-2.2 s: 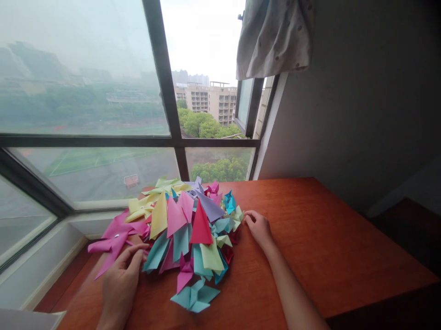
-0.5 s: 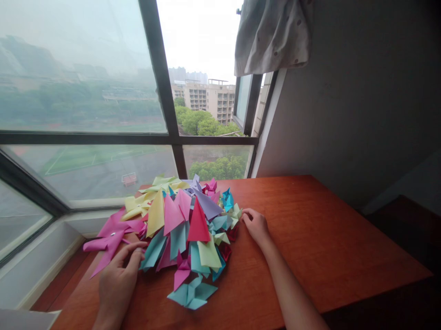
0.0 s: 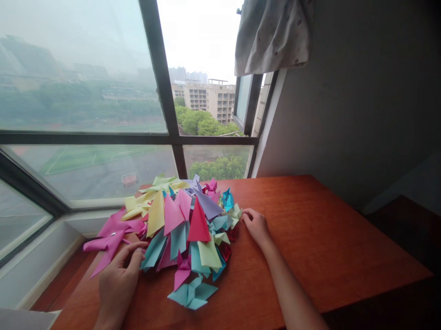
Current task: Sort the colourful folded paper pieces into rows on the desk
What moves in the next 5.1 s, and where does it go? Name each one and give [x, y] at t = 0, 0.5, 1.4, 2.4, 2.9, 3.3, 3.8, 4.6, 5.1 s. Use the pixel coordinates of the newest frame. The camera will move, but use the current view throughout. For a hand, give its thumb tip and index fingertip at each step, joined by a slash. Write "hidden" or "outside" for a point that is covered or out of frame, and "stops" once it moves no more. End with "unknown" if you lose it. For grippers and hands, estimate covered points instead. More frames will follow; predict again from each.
left hand: [142, 250]/[144, 246] [143, 250]/[145, 246] [144, 251]/[145, 247] [144, 251]/[146, 247] [145, 251]/[146, 247] [158, 254]/[157, 248] [206, 258]/[209, 249] [213, 260]/[213, 245] [208, 254]/[207, 253]

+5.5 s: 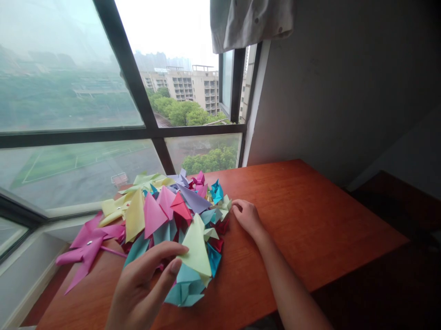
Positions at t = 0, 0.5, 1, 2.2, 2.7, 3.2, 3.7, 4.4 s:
light green paper airplane: [196, 247] [219, 221] [227, 196] [247, 198] [235, 180] stops
left hand: [182, 262]/[183, 256] [210, 242]/[215, 234] [229, 222]/[232, 218] [143, 269]/[146, 258] [145, 272]/[152, 262] stops
right hand: [235, 207]/[229, 208] [241, 196]/[233, 196] [234, 201]/[229, 198] [249, 207]/[255, 208] [238, 186]/[240, 185] [240, 182]/[242, 181] [239, 183]/[242, 184] [241, 181]/[245, 181]

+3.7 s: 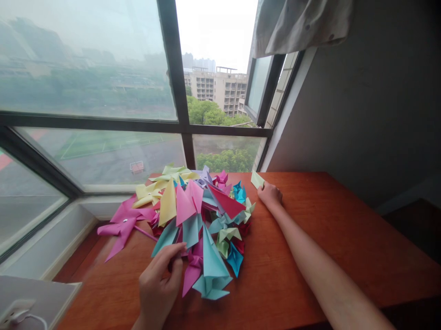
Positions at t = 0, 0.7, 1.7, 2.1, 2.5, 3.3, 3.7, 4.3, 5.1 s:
red paper airplane: [227, 203] [227, 203] [234, 193] [237, 201] [243, 203] [256, 200] [256, 196] [250, 198] [247, 201]
left hand: [177, 255]/[185, 248] [175, 255]/[183, 248] [205, 196]/[208, 187] [213, 204]/[215, 193] [216, 211]/[219, 204] [231, 215]/[234, 211] [234, 219]/[234, 222] [230, 217]/[229, 220] [224, 212]/[227, 210]
right hand: [261, 187]/[263, 187] [263, 184]/[267, 185] [246, 194]/[243, 201] [249, 197]/[248, 206] [250, 197]/[251, 206] [240, 215]/[238, 211] [238, 216]/[238, 217] [266, 190]/[264, 189] [263, 195]/[263, 195]

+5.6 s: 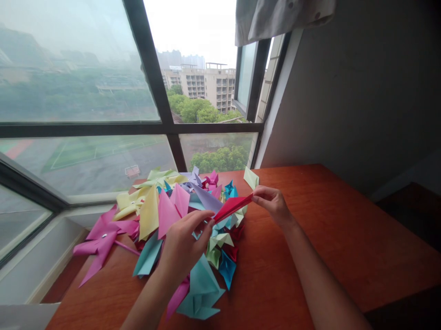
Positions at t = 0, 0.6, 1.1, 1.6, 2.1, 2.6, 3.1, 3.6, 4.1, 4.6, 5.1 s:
red paper airplane: [232, 208] [231, 210] [226, 205] [216, 210] [210, 209] [206, 207] [266, 169] [263, 176] stops
left hand: [211, 223]/[215, 217] [210, 225]/[217, 217] [205, 220]/[210, 217] [214, 217]/[214, 209] [209, 216]/[207, 206] [208, 214]/[206, 208] [207, 214]/[209, 214] [210, 219]/[212, 218] [196, 216]/[198, 207] [169, 207]/[167, 203] [176, 209]/[176, 195]
right hand: [252, 198]/[253, 199] [250, 198]/[250, 199] [246, 200]/[247, 202] [240, 206]/[239, 208] [234, 209]/[233, 210] [232, 210]/[232, 210] [276, 180]/[275, 182] [270, 185]/[269, 185] [275, 188]/[273, 189] [273, 189]/[271, 191] [267, 188]/[266, 190]

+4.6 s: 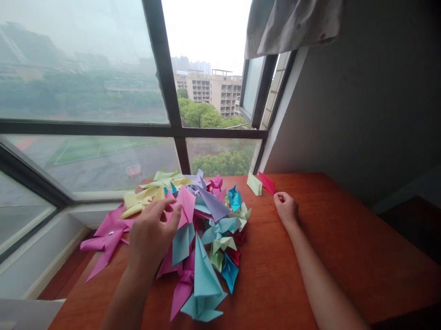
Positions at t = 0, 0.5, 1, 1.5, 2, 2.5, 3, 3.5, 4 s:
pink paper airplane: [186, 203] [191, 199] [221, 201] [231, 197] [227, 194] [223, 210] [296, 186] [284, 188] [280, 181]
left hand: [178, 207]/[175, 203] [183, 210]/[184, 196] [203, 213]/[200, 211] [221, 226]/[225, 223] [222, 228]/[230, 222] [226, 236]/[237, 225] [217, 233]/[228, 225] [215, 231]/[224, 223] [215, 230]/[225, 223]
right hand: [276, 195]/[274, 197] [271, 194]/[269, 196] [249, 205]/[245, 207] [227, 228]/[223, 213] [228, 231]/[226, 215] [238, 216]/[234, 217] [306, 193]/[305, 192] [292, 194]/[291, 196] [287, 186]/[287, 188]

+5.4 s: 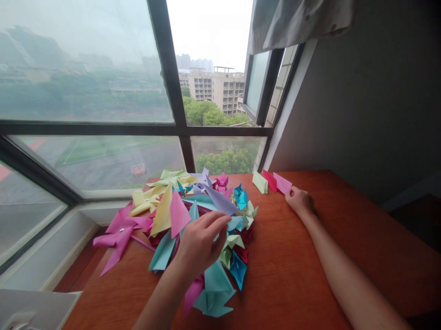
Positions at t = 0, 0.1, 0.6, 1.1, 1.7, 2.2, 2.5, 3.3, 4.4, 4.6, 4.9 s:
pink paper airplane: [178, 214] [178, 214] [178, 214] [178, 214] [180, 213] [188, 193] [216, 202] [223, 210] [228, 210] [228, 210] [227, 204]
left hand: [224, 229]/[233, 222] [225, 229]/[233, 221] [225, 228]/[234, 222] [214, 222]/[222, 214] [172, 208]/[169, 205] [179, 199]/[175, 200] [208, 207]/[204, 209] [217, 211]/[214, 203] [212, 216]/[218, 214] [210, 215]/[214, 212] [208, 211]/[207, 202]
right hand: [289, 193]/[290, 195] [291, 192]/[291, 193] [291, 187]/[291, 187] [293, 187]/[293, 188] [298, 190]/[295, 190] [283, 185]/[278, 185] [249, 215]/[242, 211] [242, 219]/[232, 214] [242, 215]/[232, 212] [245, 209]/[238, 206] [249, 203]/[244, 202]

